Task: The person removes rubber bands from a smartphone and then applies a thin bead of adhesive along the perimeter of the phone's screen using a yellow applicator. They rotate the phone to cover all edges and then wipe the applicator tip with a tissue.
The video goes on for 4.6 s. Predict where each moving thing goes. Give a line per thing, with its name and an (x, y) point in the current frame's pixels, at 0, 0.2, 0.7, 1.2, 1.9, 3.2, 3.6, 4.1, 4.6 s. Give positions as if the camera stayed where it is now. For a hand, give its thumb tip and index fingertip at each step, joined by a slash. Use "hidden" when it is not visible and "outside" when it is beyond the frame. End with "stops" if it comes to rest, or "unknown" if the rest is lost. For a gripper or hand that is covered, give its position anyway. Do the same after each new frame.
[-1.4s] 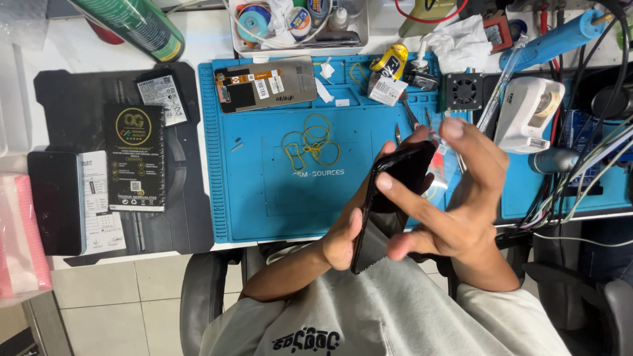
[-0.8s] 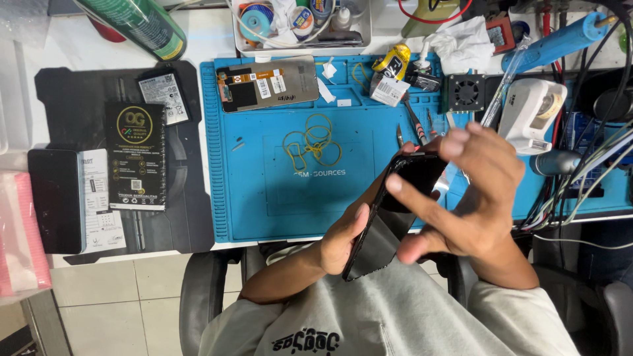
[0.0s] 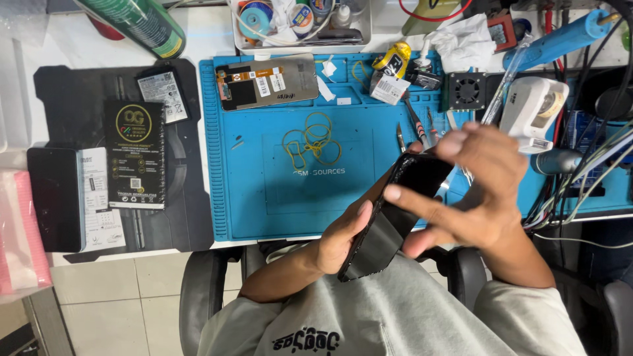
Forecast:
black smartphone: (395, 215) (395, 214) (395, 215) (395, 215) (392, 212) (392, 211) (392, 209) (392, 208) (388, 203)
left hand: (367, 197)/(416, 153) (368, 202)/(419, 156) (368, 201)/(414, 163) (369, 196)/(413, 172) (366, 191)/(413, 171) (355, 181)/(412, 171) (354, 177)/(412, 164) (351, 174)/(410, 162) (347, 168)/(407, 157)
right hand: (400, 270)/(392, 191) (411, 249)/(409, 168) (414, 254)/(414, 165) (409, 272)/(402, 178) (409, 269)/(394, 184) (415, 261)/(402, 164) (415, 265)/(396, 175) (409, 261)/(405, 172) (400, 292)/(377, 207)

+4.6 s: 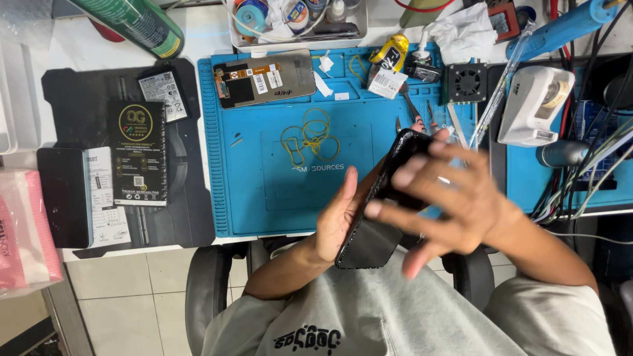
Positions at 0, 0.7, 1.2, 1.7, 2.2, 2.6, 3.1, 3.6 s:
black smartphone: (390, 199) (395, 194) (395, 189) (395, 184) (392, 178) (400, 172) (405, 169) (404, 163)
left hand: (347, 164)/(409, 151) (352, 157)/(415, 138) (352, 154)/(414, 143) (349, 149)/(413, 128) (348, 141)/(411, 123) (354, 136)/(418, 116) (360, 131)/(423, 111) (359, 127)/(419, 107)
right hand: (402, 289)/(377, 203) (430, 256)/(411, 155) (422, 263)/(398, 169) (416, 289)/(382, 205) (408, 297)/(375, 208) (410, 320)/(370, 237) (411, 336)/(369, 248) (421, 338)/(373, 247)

